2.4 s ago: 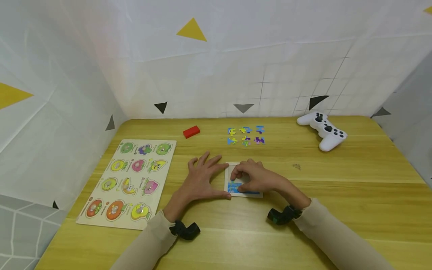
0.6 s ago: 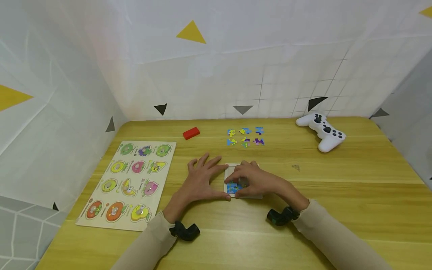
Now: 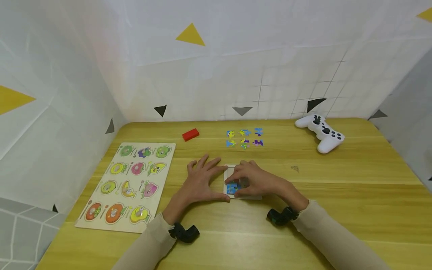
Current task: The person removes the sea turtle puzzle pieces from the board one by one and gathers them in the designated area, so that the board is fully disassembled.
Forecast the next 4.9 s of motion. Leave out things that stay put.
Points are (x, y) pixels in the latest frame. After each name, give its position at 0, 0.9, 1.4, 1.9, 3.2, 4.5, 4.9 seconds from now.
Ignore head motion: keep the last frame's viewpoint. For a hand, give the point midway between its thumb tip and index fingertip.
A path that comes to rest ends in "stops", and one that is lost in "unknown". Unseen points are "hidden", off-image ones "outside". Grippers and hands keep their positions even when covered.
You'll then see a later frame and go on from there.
blue water puzzle piece: (232, 189) (239, 166) (235, 159) (232, 158) stops
right hand: (234, 191) (242, 167) (238, 159) (234, 158) (236, 157) (244, 183) (245, 192)

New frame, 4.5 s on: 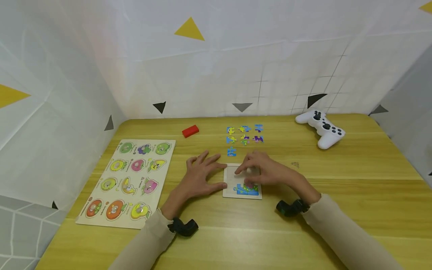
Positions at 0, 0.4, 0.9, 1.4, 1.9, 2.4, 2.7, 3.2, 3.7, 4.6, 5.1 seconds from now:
blue and green puzzle piece: (242, 190) (242, 190) (241, 189) (241, 189) (241, 190) (240, 190) (240, 188) (240, 179) (243, 174) (249, 163) (249, 160)
right hand: (245, 179) (246, 189) (246, 190) (246, 192) (245, 193) (244, 192) (244, 190) (244, 181) (247, 175) (253, 163) (253, 161)

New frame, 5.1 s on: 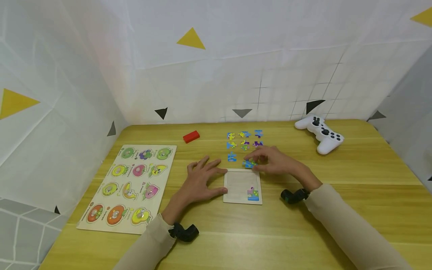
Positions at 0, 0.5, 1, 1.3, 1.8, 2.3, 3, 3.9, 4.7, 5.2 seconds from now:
right hand: (253, 165) (252, 163) (251, 161) (250, 160) (249, 159) (250, 158) (254, 173) (254, 187) (254, 196) (255, 197)

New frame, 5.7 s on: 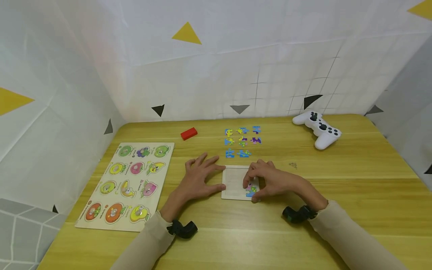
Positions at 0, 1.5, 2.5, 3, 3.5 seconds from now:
pink, green and blue puzzle piece: (251, 191) (250, 190) (250, 190) (255, 176) (260, 162)
right hand: (253, 195) (252, 195) (252, 193) (256, 177) (262, 164)

